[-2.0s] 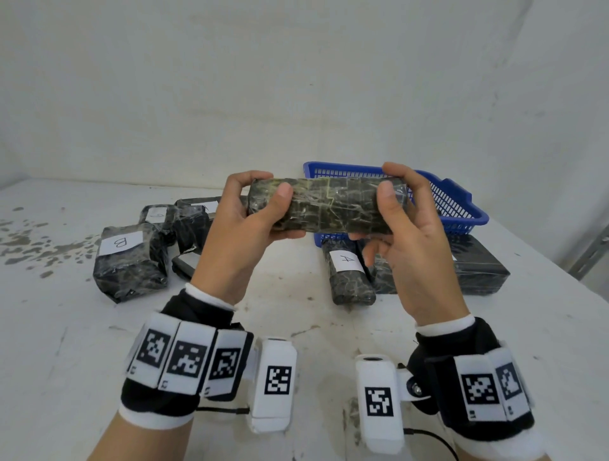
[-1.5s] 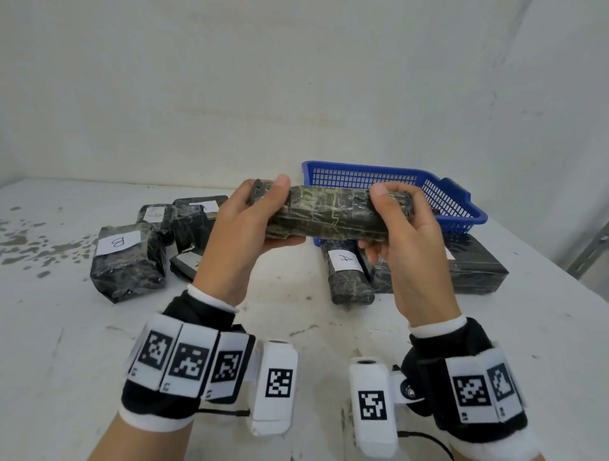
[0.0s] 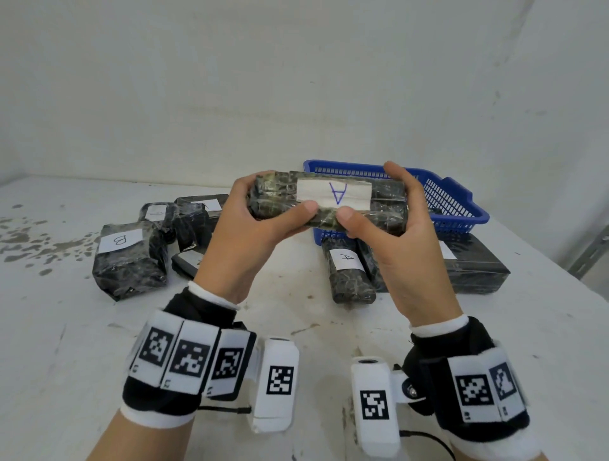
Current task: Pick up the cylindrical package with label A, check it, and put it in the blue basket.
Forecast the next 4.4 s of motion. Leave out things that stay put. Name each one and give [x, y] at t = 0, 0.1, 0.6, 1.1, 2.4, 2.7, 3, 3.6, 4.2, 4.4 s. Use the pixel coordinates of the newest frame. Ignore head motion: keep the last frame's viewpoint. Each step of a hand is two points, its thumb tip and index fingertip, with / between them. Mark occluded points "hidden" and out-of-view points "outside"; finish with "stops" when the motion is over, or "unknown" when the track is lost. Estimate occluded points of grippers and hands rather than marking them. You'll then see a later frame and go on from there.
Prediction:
dark wrapped cylindrical package labeled A: [328, 202] [329, 201] [324, 202] [326, 217] [329, 181] [325, 175] [326, 170] [335, 193] [332, 201] [334, 204]
left hand: [322, 205]/[283, 174] [328, 210]/[282, 171] [278, 183]/[278, 168] [302, 175]/[290, 148] [321, 194]/[321, 178] [315, 192]/[303, 174] [315, 197]/[303, 159] [321, 192]/[320, 178] [318, 184]/[321, 169] [327, 188]/[320, 166]
right hand: [342, 208]/[383, 160] [337, 209]/[383, 162] [369, 198]/[370, 186] [341, 198]/[334, 182] [353, 200]/[347, 178] [332, 214]/[340, 187] [341, 216]/[368, 155] [345, 207]/[340, 174] [344, 199]/[340, 176] [350, 204]/[354, 168]

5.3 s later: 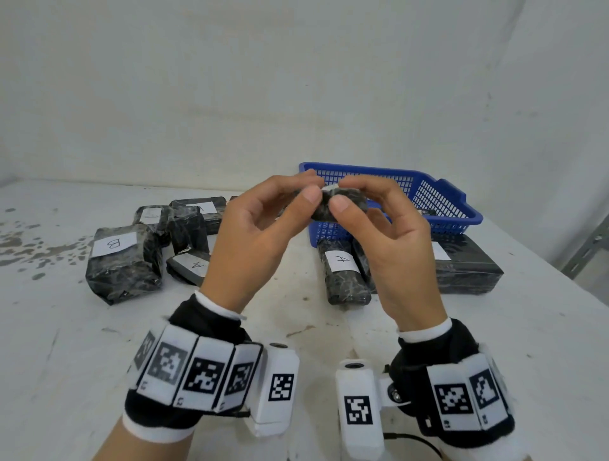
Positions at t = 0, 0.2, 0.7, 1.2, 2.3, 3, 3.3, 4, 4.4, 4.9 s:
dark wrapped cylindrical package labeled A: [328, 202] [325, 196] [321, 181] [331, 196] [327, 223] [320, 212] [316, 216] [393, 121] [434, 99] [403, 154]
left hand: [316, 193]/[322, 186] [320, 198]/[318, 196] [311, 205]/[307, 187] [315, 203]/[312, 190] [317, 194]/[314, 184] [297, 173]/[314, 165] [305, 175]/[320, 174] [296, 171]/[283, 174] [309, 156]/[295, 163] [316, 190]/[301, 181]
right hand: [338, 207]/[341, 188] [330, 212]/[337, 199] [323, 219]/[345, 168] [327, 209]/[331, 178] [331, 196]/[332, 170] [344, 190]/[331, 163] [341, 191]/[328, 177] [405, 159]/[401, 155] [436, 136]/[441, 129] [420, 176]/[423, 173]

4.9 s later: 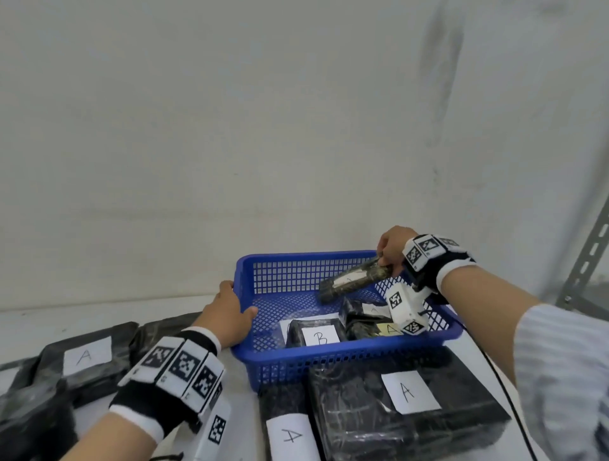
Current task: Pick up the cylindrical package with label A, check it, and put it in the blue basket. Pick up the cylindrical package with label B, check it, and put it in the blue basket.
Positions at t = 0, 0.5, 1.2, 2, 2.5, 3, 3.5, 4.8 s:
dark wrapped cylindrical package labeled A: [355, 279] [344, 292] [319, 322] [319, 322] [319, 322] hidden hidden hidden
dark wrapped cylindrical package labeled B: [167, 331] [167, 331] [172, 341] [133, 328] hidden hidden hidden hidden
left hand: [255, 305]/[236, 290] [254, 303]/[241, 286] [201, 307]/[211, 310] [117, 302]/[120, 313] [91, 388]/[128, 396] [145, 419]/[145, 335] [139, 414]/[152, 357] [143, 426]/[133, 379]
right hand: [380, 262]/[383, 256] [384, 283]/[368, 281] [352, 263]/[358, 269] [320, 307]/[314, 306] [275, 413]/[276, 310] [324, 386]/[322, 333] [329, 407]/[322, 372] [303, 446]/[302, 398]

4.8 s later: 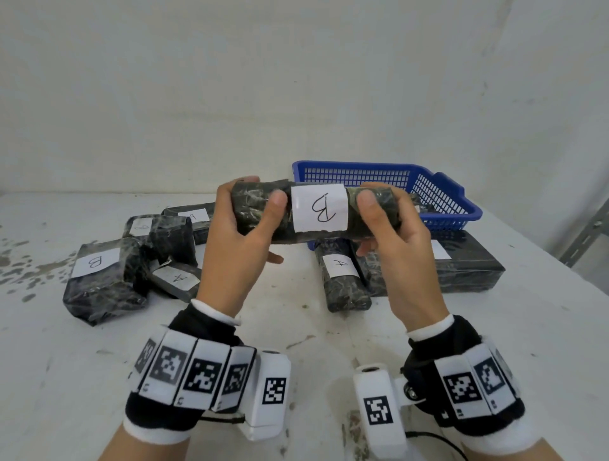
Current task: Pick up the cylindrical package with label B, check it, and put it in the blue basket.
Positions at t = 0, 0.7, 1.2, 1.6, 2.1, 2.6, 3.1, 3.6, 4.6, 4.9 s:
left hand: [278, 191]/[262, 181] [295, 199]/[278, 192] [307, 204]/[273, 176] [297, 203]/[283, 194] [289, 201]/[275, 198] [285, 193]/[264, 180] [285, 202]/[260, 174] [274, 197]/[272, 190] [301, 209]/[267, 171] [280, 182]/[275, 176]
right hand: [367, 202]/[364, 193] [354, 207]/[359, 204] [335, 215]/[366, 180] [337, 214]/[368, 194] [362, 196]/[357, 194] [367, 200]/[358, 179] [363, 199]/[360, 174] [369, 199]/[371, 182] [343, 210]/[370, 165] [373, 195]/[389, 158]

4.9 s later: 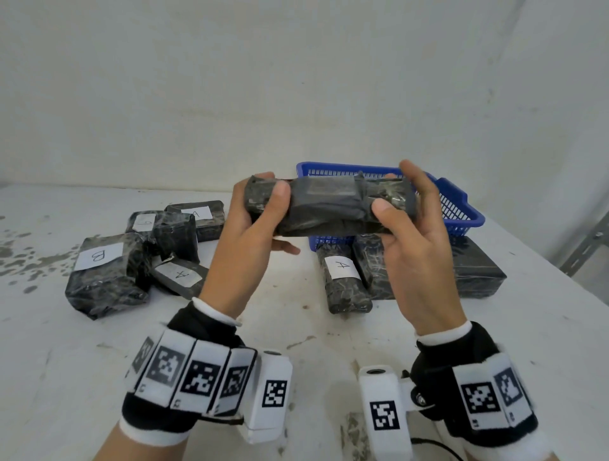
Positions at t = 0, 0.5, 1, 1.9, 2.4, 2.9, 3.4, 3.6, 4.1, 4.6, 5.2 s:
dark wrapped cylindrical package labeled B: [329, 204] [325, 207] [330, 214] [322, 206] [323, 211] [328, 220] [318, 217] [325, 211] [328, 213] [322, 221] [325, 200]
left hand: [287, 181]/[281, 175] [270, 194]/[277, 190] [309, 192]/[278, 180] [298, 203]/[256, 168] [274, 191]/[273, 189] [315, 207]/[286, 195] [315, 210]/[273, 185] [295, 188]/[283, 189] [280, 193]/[286, 191] [303, 208]/[282, 192] [312, 209]/[276, 161]
right hand: [379, 197]/[396, 162] [382, 196]/[382, 177] [365, 203]/[380, 189] [378, 197]/[381, 171] [380, 194]/[370, 190] [353, 213]/[372, 196] [339, 219]/[363, 192] [376, 195]/[374, 177] [376, 197]/[378, 194] [349, 216]/[359, 204] [362, 208]/[367, 198]

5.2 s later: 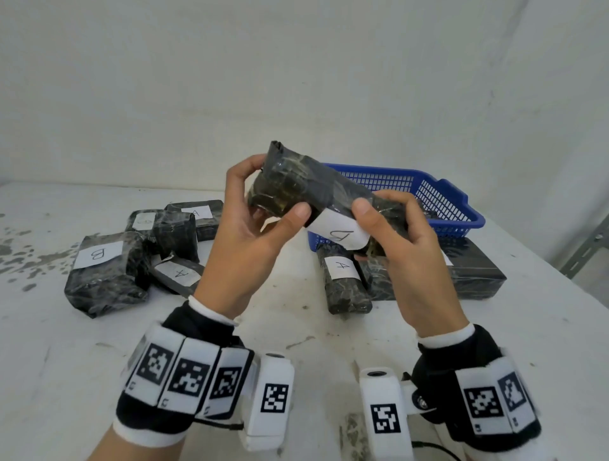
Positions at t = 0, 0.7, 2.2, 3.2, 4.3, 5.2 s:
dark wrapped cylindrical package labeled B: [325, 200] [333, 203] [319, 212] [327, 220] [320, 230] [320, 216]
left hand: [312, 209]/[277, 161] [327, 226]/[317, 177] [308, 212]/[305, 184] [322, 200]/[314, 174] [313, 218]/[302, 204] [316, 214]/[308, 184]
right hand: [363, 208]/[368, 198] [347, 220]/[352, 179] [332, 226]/[332, 197] [340, 216]/[348, 176] [334, 230]/[327, 191] [332, 228]/[337, 211]

